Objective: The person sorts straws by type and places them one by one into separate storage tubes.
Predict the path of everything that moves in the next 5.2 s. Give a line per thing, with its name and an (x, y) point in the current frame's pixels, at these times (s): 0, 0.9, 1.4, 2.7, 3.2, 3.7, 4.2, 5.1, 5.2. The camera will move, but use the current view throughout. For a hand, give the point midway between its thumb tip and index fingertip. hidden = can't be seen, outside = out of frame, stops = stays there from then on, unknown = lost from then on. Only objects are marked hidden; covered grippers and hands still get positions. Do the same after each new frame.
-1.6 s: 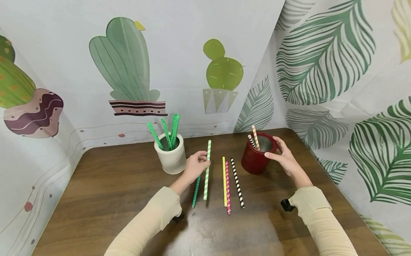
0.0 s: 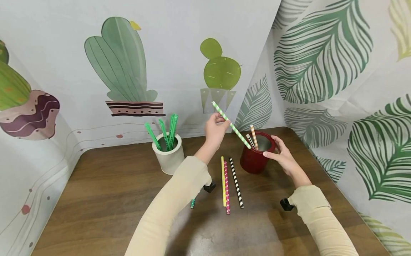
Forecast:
light green striped straw: (232, 125) (244, 131) (249, 137) (252, 141) stops
dark green patterned straw: (193, 203) (193, 203) (193, 203) (193, 203) (193, 203) (193, 203) (196, 183) (200, 180) (201, 177)
left hand: (228, 118) (240, 125) (245, 132) (239, 143) (221, 150) (204, 159) (200, 166) (205, 164) (206, 161)

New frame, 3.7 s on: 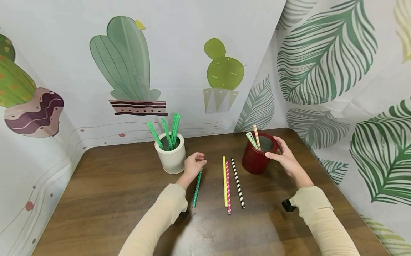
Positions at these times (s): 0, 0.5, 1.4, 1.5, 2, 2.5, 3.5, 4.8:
dark green patterned straw: (198, 183) (198, 183) (202, 180) (203, 176) (215, 168) (231, 148) (237, 128) (252, 141)
left hand: (206, 159) (202, 166) (207, 164) (208, 161) (214, 151) (223, 135) (229, 118) (250, 135)

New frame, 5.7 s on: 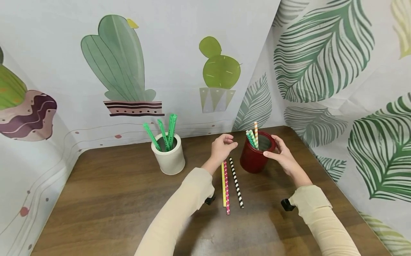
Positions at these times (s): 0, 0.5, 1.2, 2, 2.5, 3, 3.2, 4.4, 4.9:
yellow straw: (223, 182) (223, 182) (222, 181) (217, 181) (217, 174) (221, 163) (225, 154) (238, 125) (244, 132)
left hand: (236, 141) (227, 152) (224, 166) (222, 168) (221, 162) (223, 150) (225, 140) (233, 117) (241, 123)

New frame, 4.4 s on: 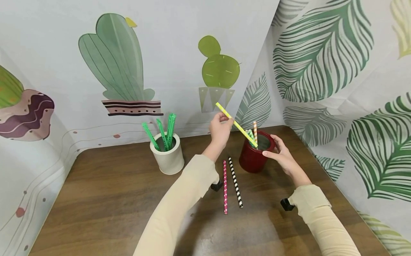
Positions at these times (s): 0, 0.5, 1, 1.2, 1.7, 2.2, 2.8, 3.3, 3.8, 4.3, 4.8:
yellow straw: (237, 125) (244, 131) (248, 137) stops
pink patterned straw: (225, 187) (225, 187) (225, 187) (225, 187) (225, 187) (225, 187) (225, 187) (225, 187) (226, 187) (224, 187) (224, 178)
left hand: (232, 117) (240, 123) (245, 130) (248, 135) (251, 140) (244, 140) (233, 154) (230, 165) (228, 168) (227, 171) (226, 159)

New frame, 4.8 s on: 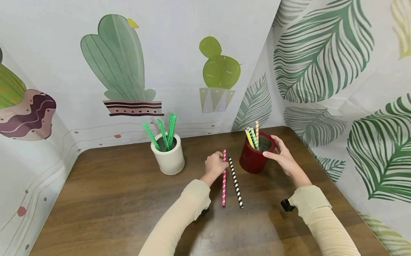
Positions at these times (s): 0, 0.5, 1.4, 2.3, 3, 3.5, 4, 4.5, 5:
pink patterned straw: (224, 178) (228, 166) (231, 139) (236, 126) (245, 135) (250, 141) stops
left hand: (226, 160) (226, 148) (225, 122) (227, 114) (238, 127) (247, 134) (250, 139) (240, 144) (236, 156)

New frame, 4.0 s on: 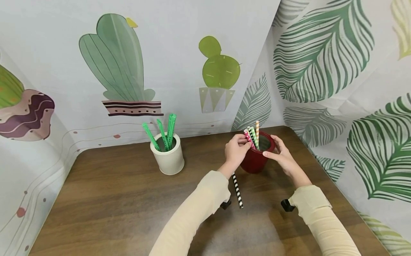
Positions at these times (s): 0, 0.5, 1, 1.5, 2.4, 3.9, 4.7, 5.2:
black and white striped straw: (236, 183) (236, 183) (236, 183) (236, 183) (239, 183) (235, 169) (232, 139) (230, 123)
left hand: (250, 139) (240, 144) (236, 156) (236, 165) (237, 171) (236, 157) (227, 129) (227, 118)

